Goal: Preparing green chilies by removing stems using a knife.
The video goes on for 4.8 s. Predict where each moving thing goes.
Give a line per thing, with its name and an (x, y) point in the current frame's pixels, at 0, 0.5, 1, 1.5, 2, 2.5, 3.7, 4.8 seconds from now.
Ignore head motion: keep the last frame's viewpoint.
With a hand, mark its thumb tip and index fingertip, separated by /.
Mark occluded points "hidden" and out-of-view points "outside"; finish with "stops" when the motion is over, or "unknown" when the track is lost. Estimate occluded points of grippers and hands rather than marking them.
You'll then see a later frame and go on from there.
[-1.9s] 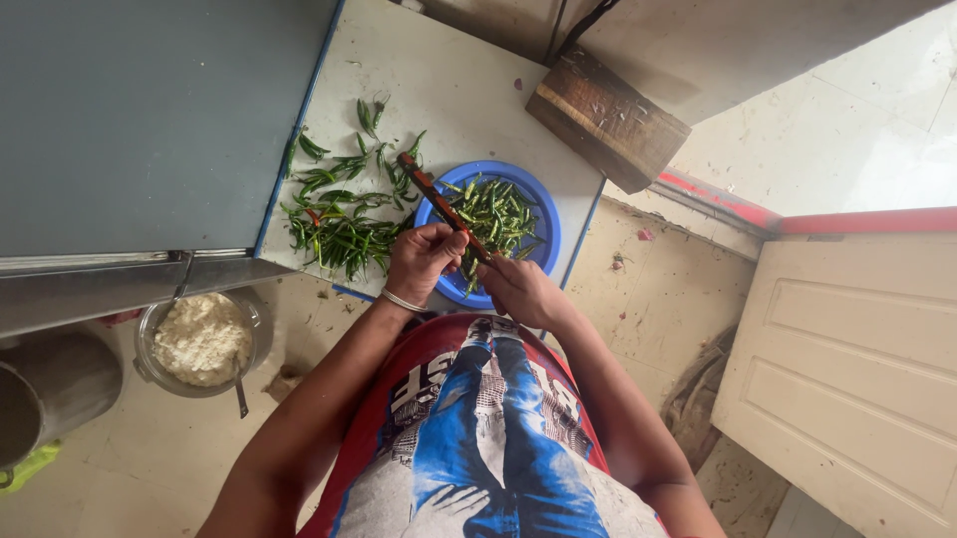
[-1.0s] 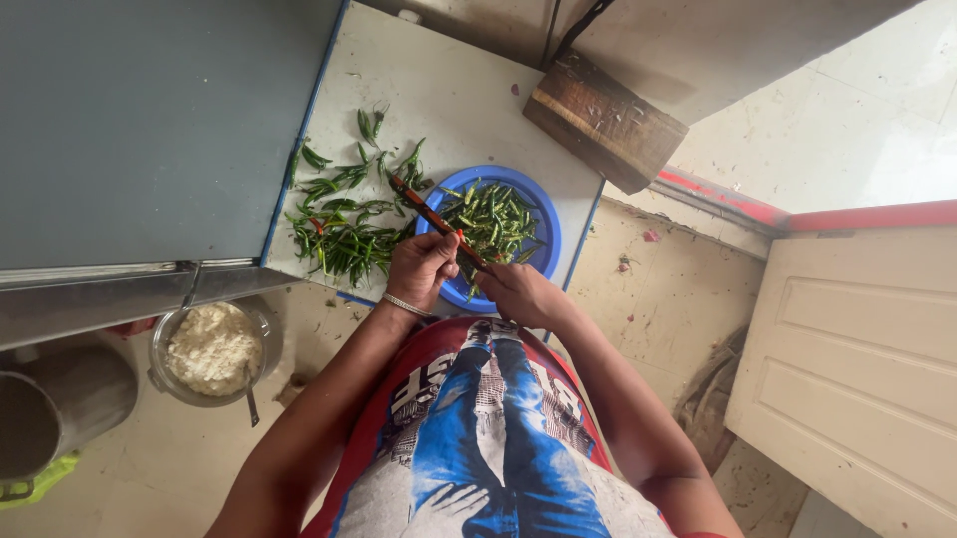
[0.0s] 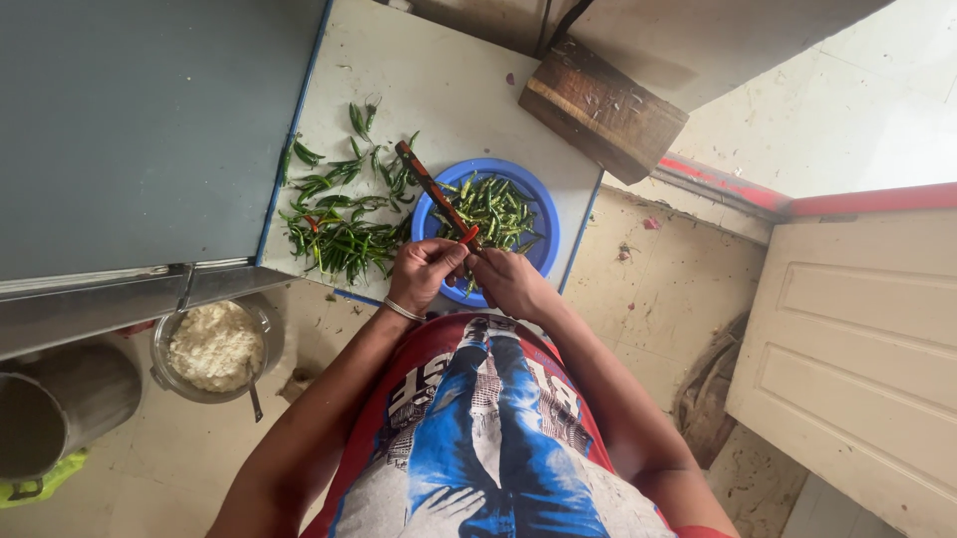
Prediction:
knife with orange-black handle: (440, 199) (429, 207) (452, 216) (473, 223) (485, 217) (488, 205) (520, 181) (456, 197)
red chili: (470, 235) (467, 224) (483, 227) (516, 200) stops
small chili: hidden hidden hidden hidden hidden (357, 200) (489, 250) (473, 251)
left hand: (463, 249)/(467, 253) (457, 236)/(466, 244) (469, 239)/(470, 254) (462, 229)/(458, 241) (318, 202)/(320, 174) (358, 202)/(360, 194) (386, 332)/(390, 321) (472, 247)/(472, 243)
right hand: (473, 259)/(485, 285) (469, 268)/(479, 280) (483, 271)/(487, 294) (491, 270)/(494, 294) (491, 271)/(497, 289) (483, 269)/(493, 282) (496, 242)/(498, 242) (481, 254)/(490, 278)

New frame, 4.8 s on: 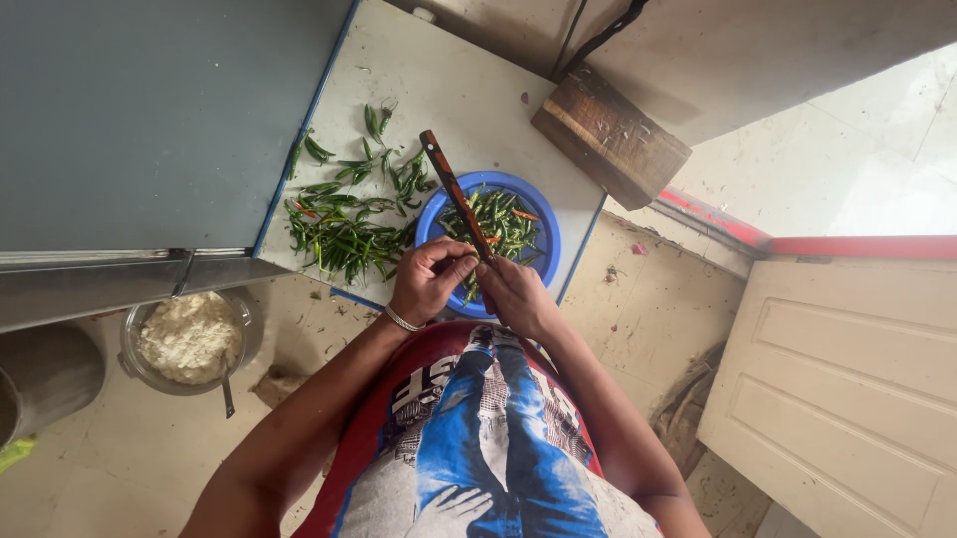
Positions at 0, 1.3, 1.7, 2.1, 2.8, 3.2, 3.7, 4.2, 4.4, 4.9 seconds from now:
knife with orange-black handle: (462, 208) (462, 212) (455, 225) (451, 232) (473, 234) (480, 223) (478, 192) (493, 183) (490, 185) (468, 200)
small chili: (474, 262) (469, 257) (469, 240) (481, 241) hidden hidden hidden hidden hidden hidden
green chili: hidden hidden hidden hidden hidden (370, 205) (455, 268) (473, 273) (472, 269) (468, 262)
left hand: (474, 258)/(474, 253) (467, 243)/(471, 253) (467, 233)/(473, 244) (473, 230)/(472, 260) (355, 208)/(359, 203) (372, 197)/(369, 193) (448, 251)/(452, 253) (393, 331)/(367, 328) (391, 317)/(393, 320) (462, 258)/(464, 250)
right hand: (482, 265)/(488, 289) (481, 269)/(488, 296) (483, 282)/(493, 303) (481, 286)/(495, 311) (490, 286)/(500, 305) (485, 284)/(497, 298) (465, 277)/(472, 263) (475, 273)/(477, 261) (472, 270)/(475, 262) (477, 266)/(481, 280)

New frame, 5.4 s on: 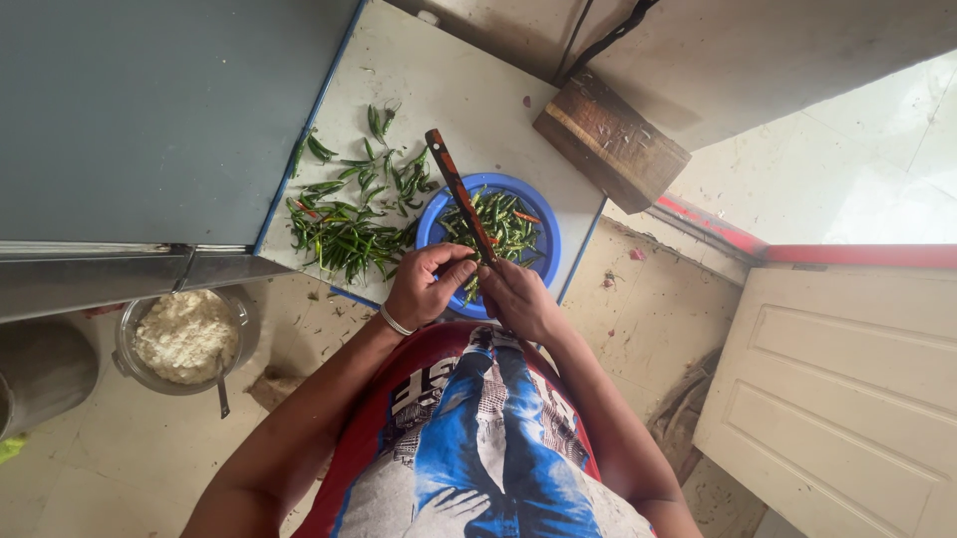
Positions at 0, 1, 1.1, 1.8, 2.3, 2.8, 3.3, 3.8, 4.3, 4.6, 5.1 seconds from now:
knife with orange-black handle: (465, 205) (462, 209) (467, 205) (468, 202) (468, 208) (461, 216) (475, 220) (470, 215) (476, 201) (448, 209) (444, 230)
green chili: (476, 263) (478, 252) (475, 251) (480, 253) (486, 248) (494, 239) hidden hidden hidden hidden hidden
green chili: hidden hidden hidden hidden hidden hidden hidden hidden (379, 235) (455, 276) (453, 277)
left hand: (473, 263)/(473, 254) (473, 241)/(472, 258) (471, 241)/(474, 258) (477, 253)/(478, 258) (478, 248)/(480, 258) (481, 238)/(486, 255) (395, 254)/(392, 240) (351, 247)/(347, 240) (390, 245)/(370, 219) (447, 271)/(449, 264) (435, 289)/(437, 294)
right hand: (484, 267)/(489, 292) (484, 274)/(493, 300) (488, 271)/(496, 300) (486, 266)/(489, 292) (485, 273)/(492, 303) (482, 274)/(492, 301) (491, 273)/(499, 301) (479, 272)/(490, 299) (465, 281)/(480, 279) (450, 293)/(467, 274) (461, 311)/(465, 301)

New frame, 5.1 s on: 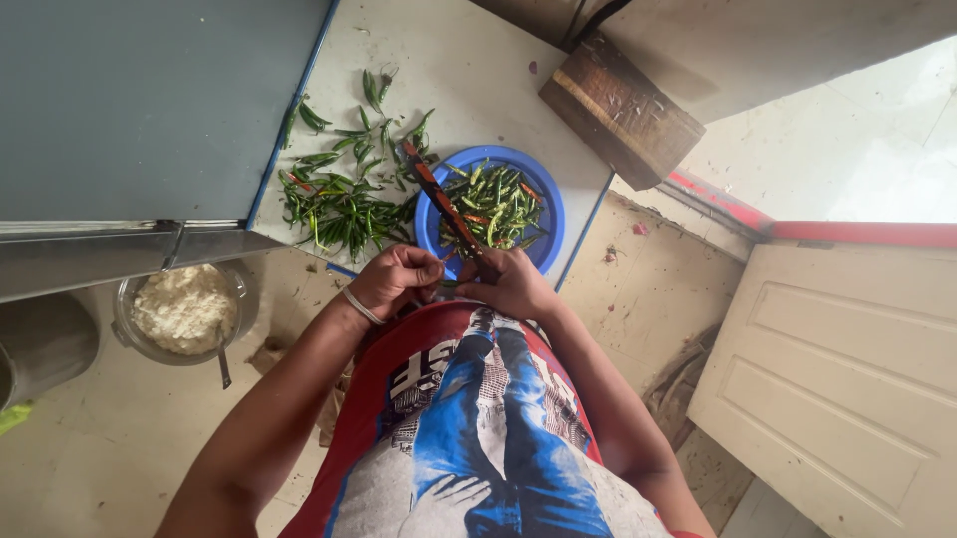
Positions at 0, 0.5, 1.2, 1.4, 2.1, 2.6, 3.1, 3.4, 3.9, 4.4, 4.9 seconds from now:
knife with orange-black handle: (446, 208) (479, 188) (447, 203) (446, 203) (448, 202) (449, 204) (443, 203) (458, 192) (447, 205) (463, 212) (468, 214)
green chili: (455, 257) (469, 266) (476, 257) (478, 258) (477, 250) (474, 243) (477, 238) (476, 239) (474, 231) hidden hidden
left hand: (436, 269)/(438, 274) (394, 311)/(390, 296) (469, 258)/(465, 250) (473, 261)/(467, 254) (470, 246)/(470, 249) (465, 235)/(462, 245) (466, 233)/(473, 239) (463, 232)/(466, 245) (466, 228)/(472, 239) (437, 234)/(422, 230) (333, 181)/(328, 171)
right hand: (462, 292)/(467, 282) (462, 283)/(477, 271) (483, 265)/(489, 278) (484, 265)/(492, 281) (483, 267)/(496, 286) (483, 267)/(495, 287) (478, 268)/(490, 287) (486, 258)/(494, 286) (477, 266)/(490, 287) (488, 265)/(499, 293) (485, 270)/(500, 291)

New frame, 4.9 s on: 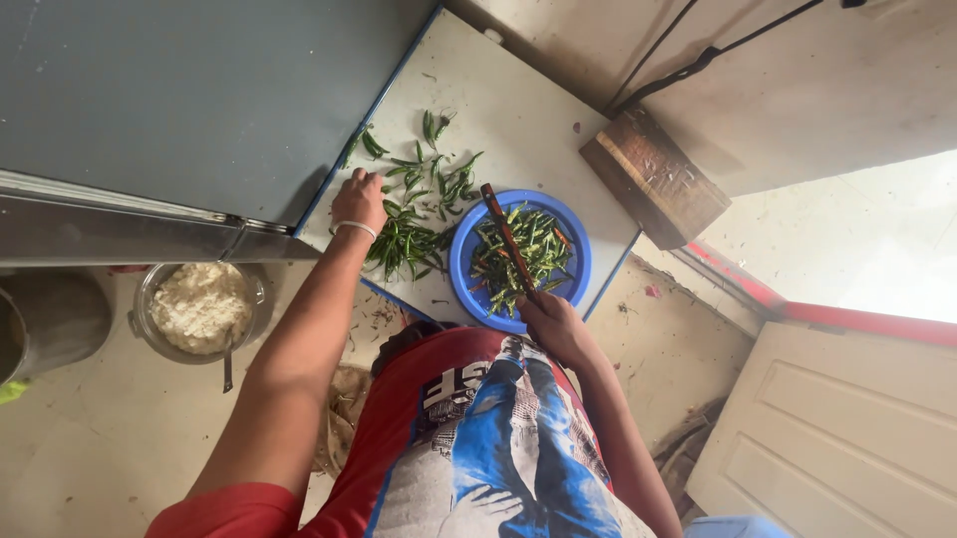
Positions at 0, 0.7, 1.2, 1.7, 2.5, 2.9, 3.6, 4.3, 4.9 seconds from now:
knife with orange-black handle: (510, 244) (520, 228) (530, 211) (557, 204) (568, 190) (510, 202) (473, 215) (474, 224) (478, 222)
green chili: hidden (395, 207) (492, 286) (505, 294) (522, 288) (487, 256) (470, 260) (471, 263) (485, 262)
left hand: (380, 196)/(377, 186) (397, 213)/(389, 201) (493, 298)/(489, 284) (495, 307)/(488, 301) (422, 342)/(401, 325) (480, 261)/(488, 258) (450, 255)/(453, 249) (463, 251)/(459, 255) (477, 245)/(478, 255)
right hand: (520, 299)/(530, 321) (514, 295)/(525, 309) (499, 289)/(509, 287) (517, 275)/(523, 284) (518, 281)/(523, 281) (495, 279)/(499, 273) (487, 283)/(484, 298) (490, 293)/(483, 307) (491, 289)/(485, 312)

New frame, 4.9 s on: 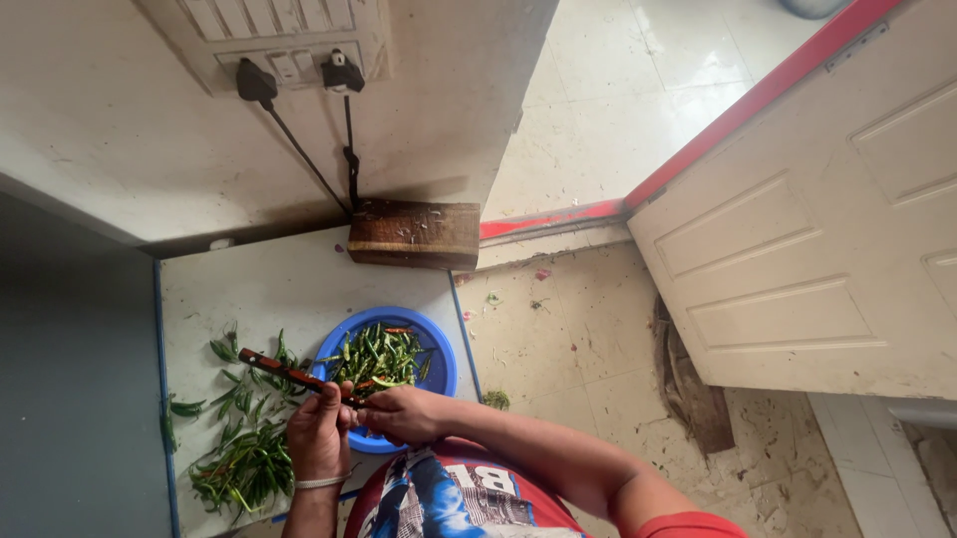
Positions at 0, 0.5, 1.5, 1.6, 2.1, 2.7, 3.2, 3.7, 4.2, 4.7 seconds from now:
knife with orange-black handle: (304, 380) (307, 383) (365, 375) (366, 373) (355, 376) (320, 364) (311, 367) (306, 384) (301, 391) (310, 383)
green chili: hidden hidden hidden hidden (219, 421) (264, 423) (338, 405) (349, 408) (351, 426) (343, 437)
left hand: (332, 388)/(344, 391) (335, 391)/(347, 392) (220, 420)/(210, 414) (224, 416)/(208, 413) (219, 429)/(188, 443) (268, 420)/(268, 419) (338, 416)/(343, 410) (340, 409)/(344, 411) (328, 431)/(335, 426) (340, 465)/(339, 456)
right hand: (358, 416)/(378, 432) (362, 417)/(378, 428) (401, 415)/(419, 422) (403, 414)/(416, 418) (391, 422)/(408, 421) (357, 428)/(365, 412) (357, 433)/(363, 414) (373, 436)/(370, 416) (369, 440)/(364, 421) (364, 448)/(362, 427)

